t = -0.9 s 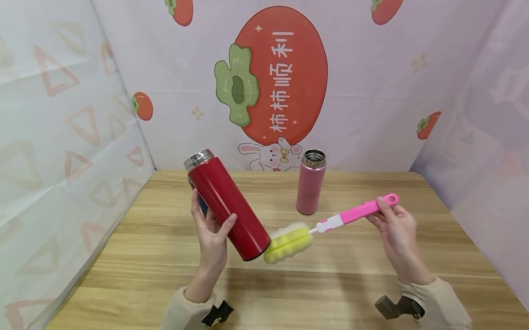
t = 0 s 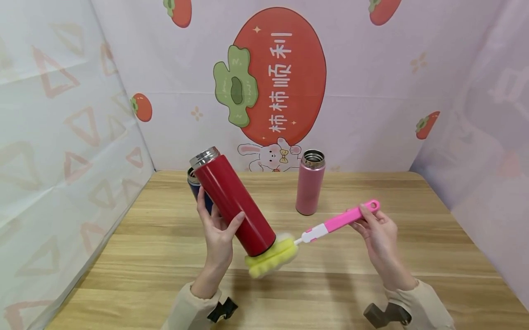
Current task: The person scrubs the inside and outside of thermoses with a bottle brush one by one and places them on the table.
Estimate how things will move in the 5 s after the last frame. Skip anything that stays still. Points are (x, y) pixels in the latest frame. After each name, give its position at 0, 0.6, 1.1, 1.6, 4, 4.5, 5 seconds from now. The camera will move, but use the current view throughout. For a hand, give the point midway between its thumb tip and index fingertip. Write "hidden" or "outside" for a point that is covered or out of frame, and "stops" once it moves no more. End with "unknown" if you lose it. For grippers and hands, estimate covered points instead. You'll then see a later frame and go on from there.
red thermos: (233, 203) (241, 205) (250, 205) (253, 195) (248, 200) stops
pink-handled yellow sponge bottle brush: (315, 233) (329, 237) (348, 233) (357, 238) (367, 231) (377, 231) (387, 231)
left hand: (222, 200) (232, 202) (244, 202) (251, 193) (239, 216) (266, 220) (290, 206)
right hand: (363, 208) (380, 215) (403, 216) (414, 219) (422, 212) unknown

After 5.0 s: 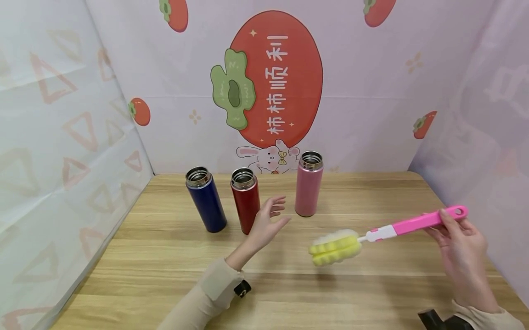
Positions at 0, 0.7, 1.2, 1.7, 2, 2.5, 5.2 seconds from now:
pink thermos: (308, 184) (308, 184) (308, 184) (309, 185) (308, 187) (304, 200) (274, 250)
pink-handled yellow sponge bottle brush: (386, 231) (398, 235) (401, 238) (401, 239) (401, 240) (400, 238) (353, 176)
left hand: (288, 208) (300, 188) (305, 183) (308, 181) (308, 182) (303, 195) (273, 248)
right hand: (446, 213) (459, 216) (464, 220) unknown

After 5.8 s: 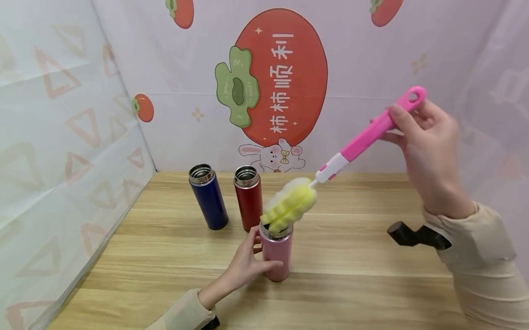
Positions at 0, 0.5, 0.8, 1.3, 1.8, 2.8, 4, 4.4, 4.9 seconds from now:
pink thermos: (277, 248) (277, 249) (276, 249) (277, 249) (277, 248) (277, 247) (258, 246) (254, 247) (250, 247)
pink-handled yellow sponge bottle brush: (338, 162) (298, 156) (285, 159) (278, 181) (276, 195) (281, 226) (297, 232) (325, 227) (341, 225)
left hand: (275, 245) (275, 245) (275, 246) (275, 245) (276, 244) (276, 245) (264, 248) (261, 250) (258, 249)
right hand: (392, 108) (315, 86) (286, 100) (272, 130) (267, 155) (280, 195) (353, 213) (383, 206) (403, 205)

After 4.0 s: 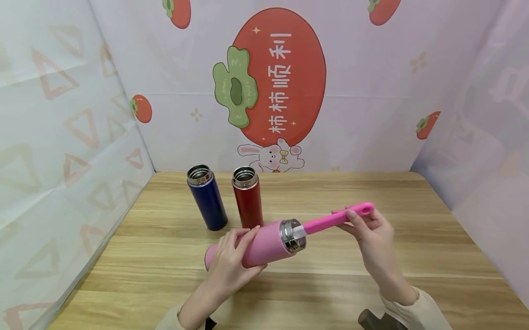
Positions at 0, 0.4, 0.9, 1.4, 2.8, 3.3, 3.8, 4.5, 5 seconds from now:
pink thermos: (256, 247) (252, 248) (248, 248) (249, 249) (254, 247) (249, 249) (245, 248) (249, 248) (256, 245)
pink-handled yellow sponge bottle brush: (296, 233) (323, 228) (339, 226) (331, 226) (298, 234) (324, 227) (336, 225) (325, 227) (291, 235)
right hand: (352, 213) (382, 206) (402, 205) (391, 204) (358, 218) (384, 208) (399, 206) (384, 207) (350, 222)

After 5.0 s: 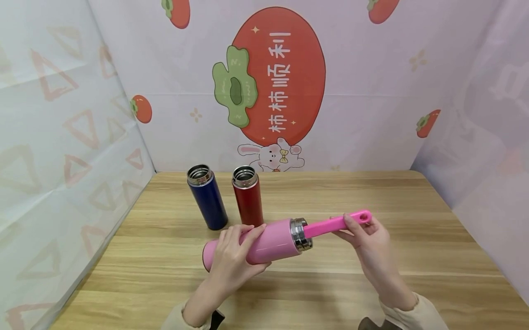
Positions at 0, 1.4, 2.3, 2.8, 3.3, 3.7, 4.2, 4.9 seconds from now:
pink thermos: (258, 245) (248, 246) (247, 247) (249, 244) (258, 246) (255, 246) (248, 245) (243, 247)
pink-handled yellow sponge bottle brush: (293, 235) (328, 225) (331, 224) (321, 226) (292, 237) (305, 233) (323, 229) (339, 226)
left hand: (267, 247) (256, 247) (258, 247) (260, 245) (268, 248) (266, 247) (258, 246) (252, 248)
right hand: (351, 221) (389, 208) (390, 204) (377, 209) (345, 221) (366, 217) (384, 211) (402, 209)

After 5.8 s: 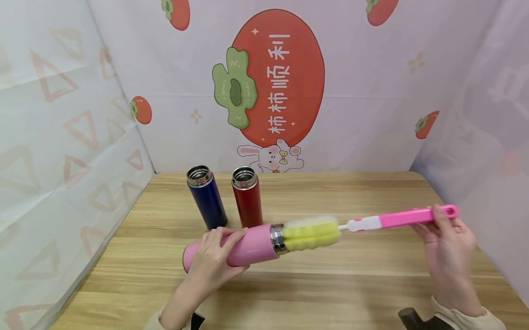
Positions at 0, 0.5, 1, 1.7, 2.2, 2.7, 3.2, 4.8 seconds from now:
pink thermos: (236, 248) (230, 251) (235, 251) (239, 253) (238, 248) (235, 246) (236, 247) (255, 238)
pink-handled yellow sponge bottle brush: (369, 223) (373, 217) (354, 213) (351, 207) (353, 214) (355, 231) (358, 223) (367, 217)
left hand: (245, 249) (239, 252) (245, 251) (249, 252) (248, 248) (245, 246) (246, 248) (250, 225)
right hand: (438, 210) (439, 205) (416, 199) (414, 198) (415, 200) (414, 204) (418, 200) (430, 194)

